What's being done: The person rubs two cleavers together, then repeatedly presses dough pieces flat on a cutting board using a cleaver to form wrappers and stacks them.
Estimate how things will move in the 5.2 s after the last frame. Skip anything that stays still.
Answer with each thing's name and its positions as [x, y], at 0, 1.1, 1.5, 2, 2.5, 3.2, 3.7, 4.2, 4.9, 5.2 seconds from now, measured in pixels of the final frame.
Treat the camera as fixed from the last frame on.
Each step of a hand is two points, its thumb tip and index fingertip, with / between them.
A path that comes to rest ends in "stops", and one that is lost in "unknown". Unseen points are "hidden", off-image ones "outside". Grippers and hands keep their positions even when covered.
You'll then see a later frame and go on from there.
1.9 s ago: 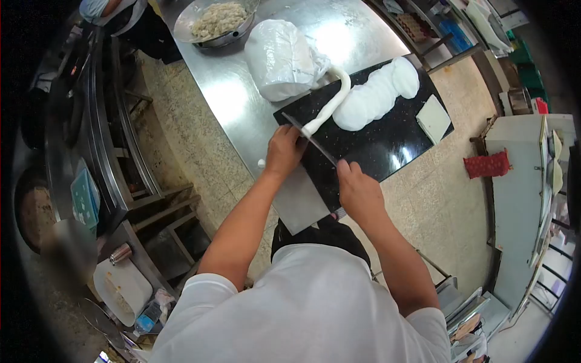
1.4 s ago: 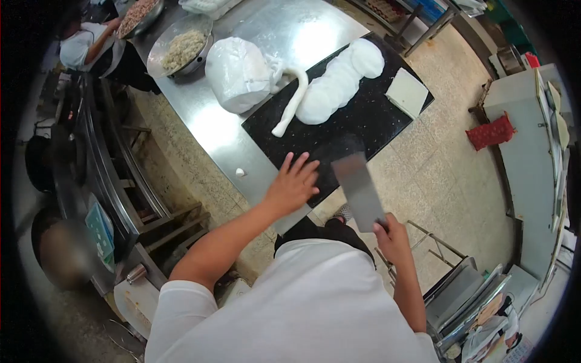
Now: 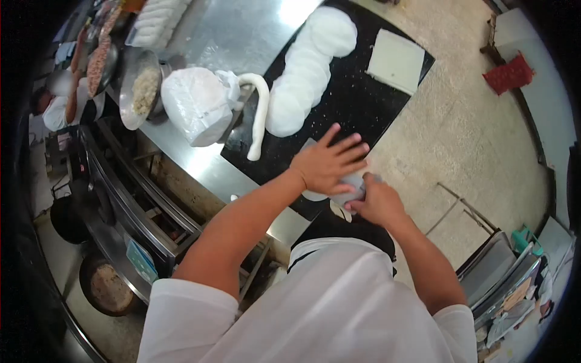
steel cleaver with black handle: [345, 186] [352, 166] [361, 183] [342, 229] [323, 191] [405, 77] [254, 177] [329, 205] [369, 155] [339, 195]
long white dough rope: [261, 113] [261, 113] [261, 113] [261, 113] [261, 113] [262, 100] [258, 115] [257, 121] stops
white dough wrapper: [314, 194] [314, 194] [314, 194] [308, 202] [312, 173] [333, 32] stops
left hand: [349, 190]/[368, 162] [364, 156]/[373, 125] [373, 178]/[386, 149] [335, 183]/[318, 174] [318, 180]/[316, 167] [280, 133]/[264, 126] [250, 166]/[241, 161] [280, 189]/[271, 193] [354, 187]/[358, 149] [348, 188]/[360, 158]
right hand: [350, 202]/[368, 176] [356, 191]/[372, 170] [366, 195]/[383, 175] [357, 253]/[371, 244] [342, 211]/[350, 193] [410, 104]/[407, 106] [291, 202]/[294, 196] [352, 231]/[358, 226] [381, 180]/[382, 181] [346, 199]/[356, 193]

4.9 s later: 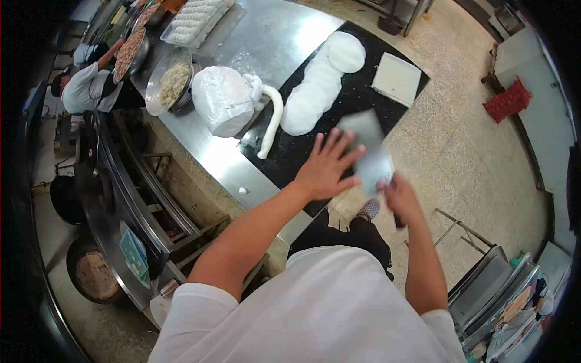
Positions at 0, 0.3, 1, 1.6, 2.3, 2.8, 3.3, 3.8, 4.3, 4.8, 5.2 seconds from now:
steel cleaver with black handle: [370, 158] [342, 194] [339, 187] [349, 213] [361, 182] [359, 187] [339, 232] [328, 190] [395, 153] [403, 143] [402, 142]
white dough wrapper: hidden hidden [322, 182] [322, 182] [322, 182] [322, 182] [322, 188] [319, 166] [354, 76] stops
left hand: [357, 182]/[361, 149] [351, 187]/[363, 159] [352, 183]/[367, 158] [357, 205]/[371, 181] [374, 175]/[387, 150] [372, 186]/[390, 161] [337, 177]/[332, 165] [317, 170]/[316, 159] [335, 64]/[329, 51] [332, 60]/[326, 54] [329, 55]/[324, 51]
right hand: [381, 180]/[382, 182] [348, 198]/[357, 195] [344, 201]/[359, 187] [349, 219]/[361, 200] [364, 193]/[380, 178] [357, 199]/[375, 189] [343, 258]/[358, 245] [344, 209]/[354, 196] [413, 172]/[418, 165] [419, 163]/[423, 157] [420, 162]/[421, 156]

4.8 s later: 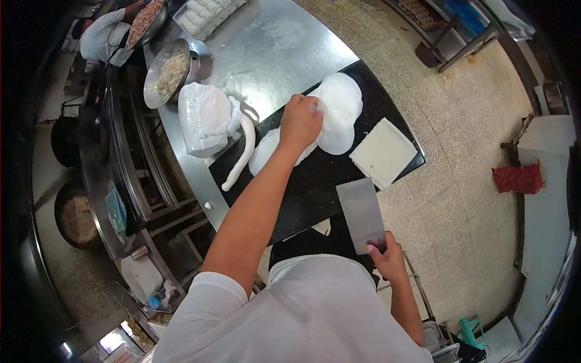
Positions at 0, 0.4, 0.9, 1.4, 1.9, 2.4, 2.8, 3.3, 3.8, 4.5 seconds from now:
steel cleaver with black handle: [362, 218] [362, 216] [363, 208] [357, 198] [260, 211] [245, 211] [330, 264] [346, 208] [285, 230] [277, 257]
white dough wrapper: hidden hidden hidden hidden hidden [218, 182] [231, 193] [249, 207] [267, 221] [267, 221]
left hand: [320, 110]/[316, 100] [319, 103]/[316, 96] [285, 105]/[285, 93] [170, 197]/[167, 192] [231, 188]/[224, 178] [220, 184]/[218, 182] [277, 240]/[286, 221] [294, 238]/[306, 209] [300, 225]/[318, 204] [281, 261]/[304, 252]
right hand: [367, 245]/[376, 237] [369, 243]/[375, 236] [367, 238]/[375, 231] [353, 229]/[361, 222] [270, 246]/[271, 238] [261, 244]/[262, 235] [320, 293]/[327, 289] [343, 230]/[343, 235] [291, 235]/[304, 233] [275, 266]/[296, 258]

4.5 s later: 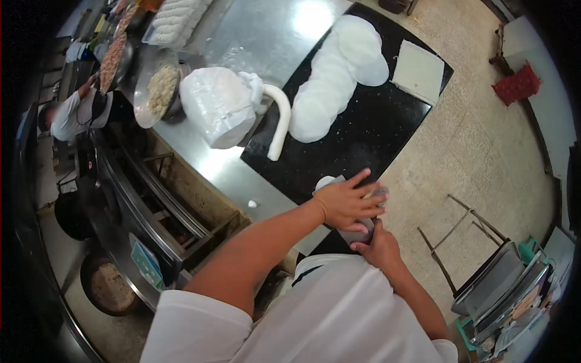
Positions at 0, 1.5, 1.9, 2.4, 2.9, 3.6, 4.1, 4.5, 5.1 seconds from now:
steel cleaver with black handle: [354, 229] [363, 221] [380, 182] [374, 179] [385, 151] [364, 161] [371, 164] [367, 163] [345, 217]
white dough wrapper: [327, 185] [327, 185] [327, 185] [334, 187] [332, 185] [333, 185] [334, 180] [324, 188] [307, 223]
left hand: [362, 230]/[383, 208] [376, 218]/[391, 193] [400, 156]/[398, 115] [336, 176]/[333, 163] [328, 187]/[321, 174] [331, 195]/[322, 185] [339, 193]/[341, 177] [322, 192]/[308, 174] [304, 224]/[296, 212]
right hand: [355, 241]/[373, 223] [364, 235]/[378, 215] [375, 210]/[394, 198] [387, 216]/[398, 208] [401, 183]/[410, 173] [382, 189]/[394, 178] [379, 197]/[395, 187] [381, 194]/[395, 183] [374, 230]/[376, 212]

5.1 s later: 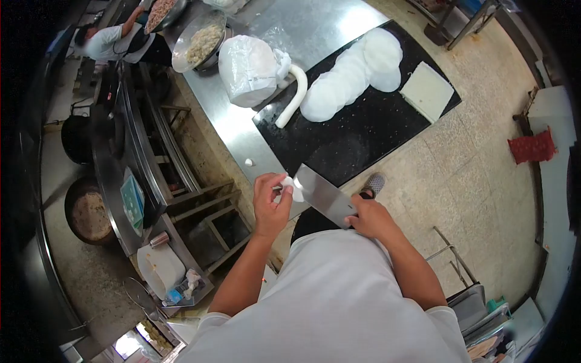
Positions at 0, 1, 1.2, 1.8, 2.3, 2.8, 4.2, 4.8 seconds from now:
steel cleaver with black handle: [326, 197] [464, 127] [421, 119] [283, 133] [368, 204] [409, 135] [347, 180] [356, 170]
white dough wrapper: [290, 189] [372, 78] [372, 78] hidden hidden hidden hidden hidden
left hand: [288, 186]/[284, 173] [283, 127]/[276, 132] [285, 125]/[274, 119] [274, 123]/[272, 116] [323, 185]/[331, 166] [354, 173]/[363, 143] [358, 180]/[379, 162] [372, 164]/[389, 141]
right hand: [348, 217]/[356, 201] [452, 145]/[446, 144] [419, 135]/[418, 140] [305, 161]/[308, 159] [368, 240]/[373, 238] [409, 158]/[407, 166] [346, 196]/[369, 186] [351, 191]/[373, 179]

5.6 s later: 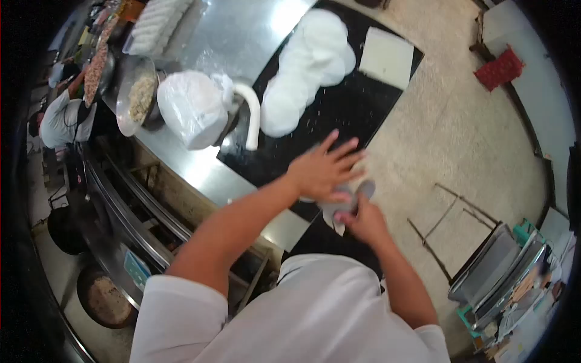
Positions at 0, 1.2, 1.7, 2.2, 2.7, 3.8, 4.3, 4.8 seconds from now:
steel cleaver with black handle: [336, 203] [337, 207] [421, 68] [282, 154] [313, 204] [340, 180] [338, 174] [345, 170]
long white dough rope: [254, 113] [254, 113] [253, 107] [248, 120] [247, 131] stops
white dough wrapper: hidden [333, 163] [325, 70] stops
left hand: [347, 196]/[363, 167] [322, 146]/[315, 129] [267, 125]/[247, 117] [248, 157]/[238, 154] [256, 187]/[249, 193] [348, 165]/[355, 131] [352, 165]/[365, 134] [357, 161]/[367, 130]
right hand: [338, 216]/[353, 197] [361, 225]/[366, 209] [420, 98]/[416, 99] [317, 184]/[321, 181] [342, 230]/[345, 226] [348, 181]/[353, 176] [345, 186]/[360, 170] [349, 186]/[364, 165]

